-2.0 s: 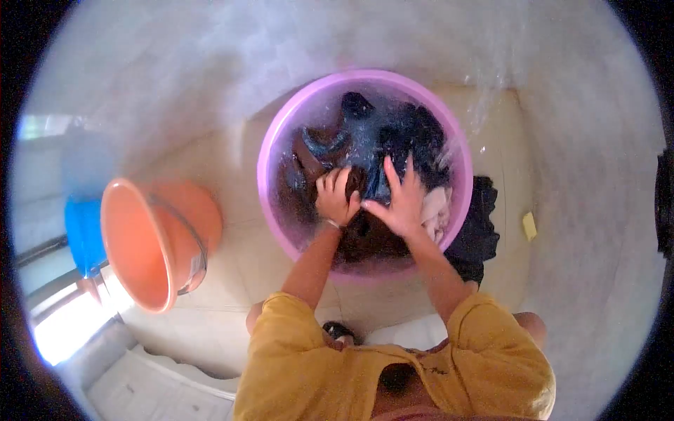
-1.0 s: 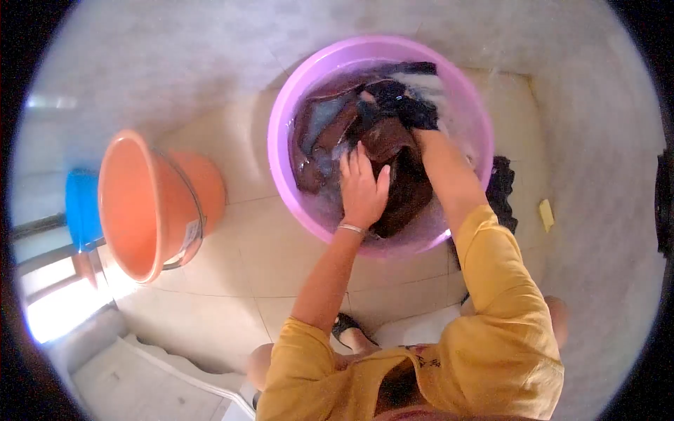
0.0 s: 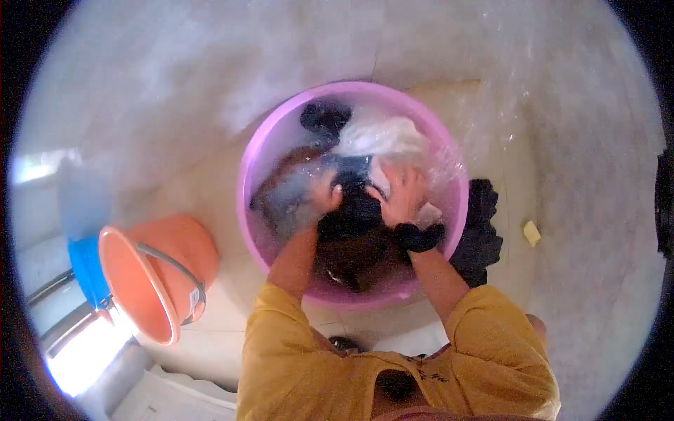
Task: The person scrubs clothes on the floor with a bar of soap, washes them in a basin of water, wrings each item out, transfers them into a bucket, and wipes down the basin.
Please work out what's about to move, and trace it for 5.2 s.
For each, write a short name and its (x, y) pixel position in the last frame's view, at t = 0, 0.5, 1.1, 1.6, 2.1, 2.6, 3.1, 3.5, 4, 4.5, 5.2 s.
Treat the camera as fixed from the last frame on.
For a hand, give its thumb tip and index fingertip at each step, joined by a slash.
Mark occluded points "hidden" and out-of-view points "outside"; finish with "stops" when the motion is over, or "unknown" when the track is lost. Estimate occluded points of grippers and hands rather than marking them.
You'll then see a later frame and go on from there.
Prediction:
white garment: (374, 137) (374, 133) (345, 181) (350, 169) (402, 159) (393, 130) (388, 150) (383, 168) (370, 161) (379, 197) (338, 202)
pale pink cloth: (421, 205) hidden hidden (419, 190) stops
cream patterned garment: hidden hidden hidden (414, 160) (412, 187) hidden hidden hidden hidden hidden (352, 287)
long black sock: (417, 237) (415, 210) (426, 181) (409, 251) (398, 213) (388, 182) (406, 206) (419, 227) (423, 190) (440, 220) (405, 292)
large navy garment: (353, 195) (349, 185) (378, 266) (334, 212) (343, 154) (343, 154) (343, 154) (334, 135) (362, 123) (347, 208) (306, 228)
left hand: (340, 187)/(334, 168) (345, 140)/(328, 135) (369, 266)/(355, 263) (308, 192)/(308, 190) (315, 181)/(315, 170) unknown
right hand: (368, 192)/(387, 163) (383, 174)/(387, 167) (361, 159)/(360, 148) (347, 208)/(361, 182) (358, 205)/(356, 205) (352, 156)/(354, 155) unknown

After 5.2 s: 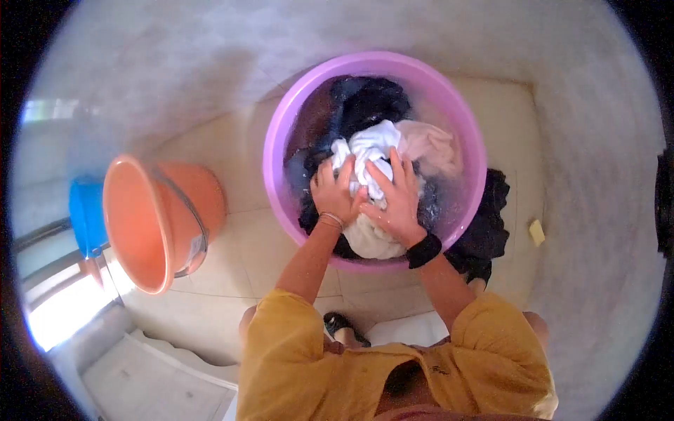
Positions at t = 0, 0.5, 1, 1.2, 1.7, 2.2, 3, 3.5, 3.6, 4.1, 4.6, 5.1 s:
white garment: (369, 153) (366, 145) (381, 146) (393, 156) (378, 149) (380, 122) (392, 142) (392, 142) (392, 142) (392, 142) (392, 142) (373, 130)
cream patterned garment: (373, 238) (371, 193) hidden hidden hidden hidden hidden hidden hidden hidden hidden hidden
long black sock: (423, 250) (424, 203) (436, 168) (434, 156) (475, 174) (450, 197) (461, 187) (446, 177) (418, 200) (446, 197) (410, 199) (423, 230)
left hand: (368, 185)/(352, 155) (354, 150)/(351, 149) (368, 125)/(359, 113) (384, 135)/(359, 120) (419, 194)/(426, 152) (408, 160)/(415, 125) (426, 195)/(432, 186) (429, 199)/(432, 184) (402, 185)/(412, 173) (434, 200)/(444, 196) (401, 166)/(425, 157) (408, 197)/(419, 217)
right hand: (364, 198)/(373, 163) (384, 169)/(388, 162) (425, 142)/(428, 137) (418, 133)/(420, 128) (431, 141)/(429, 128) (428, 163)/(428, 147) (433, 185)/(428, 165) (446, 211)/(439, 202) (449, 227)/(437, 207) (461, 191)/(445, 170) (422, 186)/(420, 164) (395, 149)/(391, 124)

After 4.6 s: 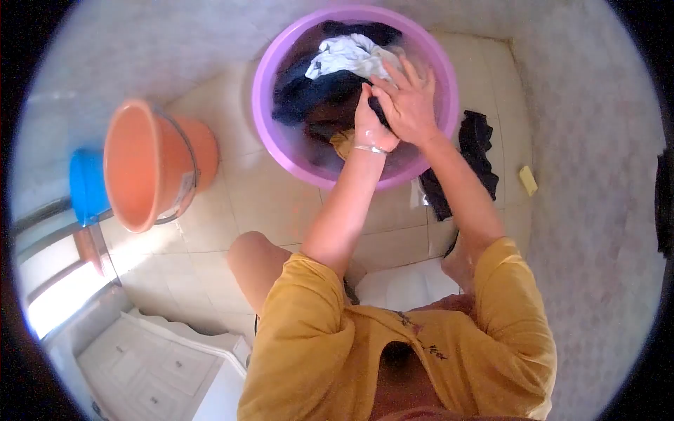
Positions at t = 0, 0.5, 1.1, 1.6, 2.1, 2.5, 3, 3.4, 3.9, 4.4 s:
white garment: (350, 57) (342, 57) (322, 13) (391, 80) (387, 81) (396, 67) (408, 93) (421, 56) (456, 77) (425, 77)
long black sock: (378, 108) (397, 144) (128, 153) hidden hidden hidden hidden hidden hidden hidden
left hand: (367, 82)/(390, 76) (379, 112)/(392, 132) (118, 143)/(129, 140) (317, 98)/(295, 62) (360, 128)/(327, 87) (364, 109)/(322, 78) (367, 65)/(373, 53) (392, 53)/(405, 36) (369, 67)/(422, 54) (386, 51)/(395, 54)
right hand: (384, 88)/(382, 74) (366, 78)/(361, 58) unknown

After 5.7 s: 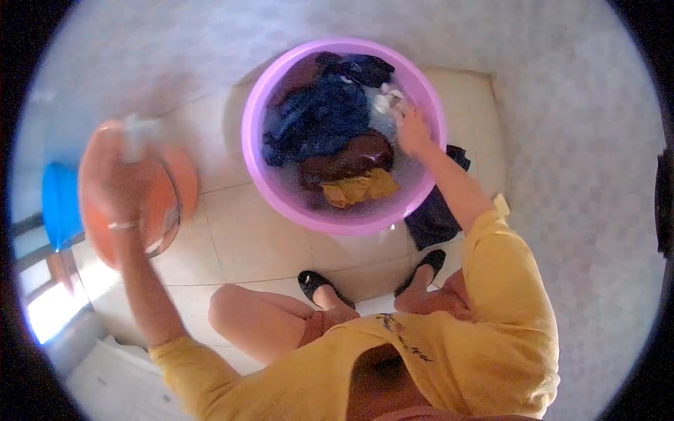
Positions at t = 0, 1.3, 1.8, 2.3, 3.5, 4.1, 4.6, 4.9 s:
pale pink cloth: hidden (420, 126) (420, 126) (420, 126) (420, 126) (420, 126) (402, 103) (396, 104)
cream patterned garment: (390, 101) (436, 151) (438, 134) (450, 71) (450, 129) (447, 146) (399, 135) (164, 136)
left hand: (144, 144)/(131, 131) (436, 140)/(448, 142) (391, 130)/(398, 131) (425, 73)/(422, 74) (470, 145)/(471, 136) (472, 153)/(467, 156) (406, 138)/(390, 133) (192, 141)/(166, 134)
right hand: (403, 123)/(402, 105) (440, 133)/(420, 120) (447, 102)/(445, 98) (472, 34)/(460, 45) (441, 108)/(426, 78) (448, 136)/(457, 125) (394, 106)/(400, 116) (396, 124)/(396, 114)

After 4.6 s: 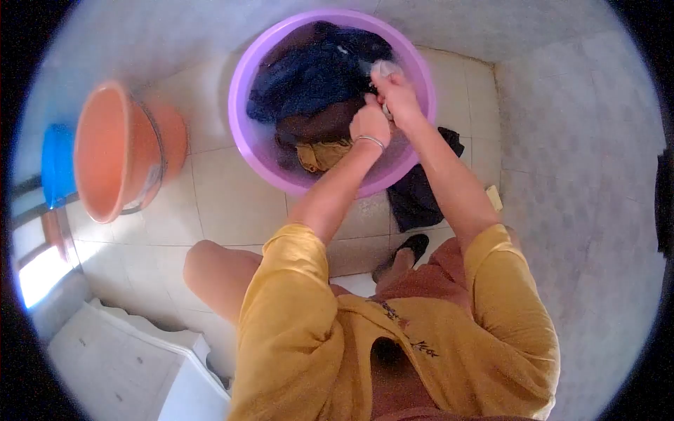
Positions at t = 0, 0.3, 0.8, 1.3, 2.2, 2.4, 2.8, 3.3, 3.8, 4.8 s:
pale pink cloth: (385, 74) (386, 79) (434, 73) (384, 84) (337, 97) (333, 101) (325, 96) (337, 76) (325, 64) (434, 121)
cream patterned garment: (383, 108) (153, 97) hidden hidden hidden hidden hidden hidden hidden hidden
left hand: (389, 111)/(374, 105) (175, 101)/(154, 94) (274, 5)/outside unknown
right hand: (377, 76)/(383, 88) (384, 99)/(386, 90) (459, 15)/(449, 16) unknown

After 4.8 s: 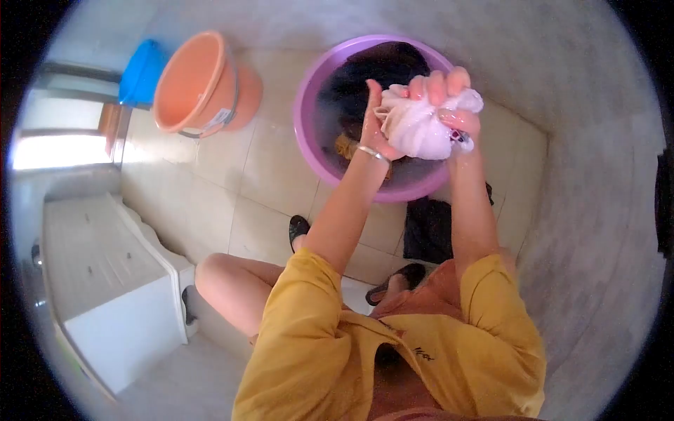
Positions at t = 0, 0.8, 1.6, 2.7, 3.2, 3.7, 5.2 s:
pale pink cloth: (423, 124) (411, 119) (183, 79) (183, 79) (183, 79) (183, 79) hidden
large navy garment: (363, 82) (363, 82) (385, 86) (354, 70) hidden hidden (389, 112)
left hand: (367, 83)/(412, 86) (449, 164)/(448, 147) (266, 94)/(275, 87) (308, 70)/(312, 54) unknown
right hand: (455, 91)/(443, 78) (410, 114)/(416, 116) (330, 83)/(356, 80) (378, 24)/(391, 29) unknown

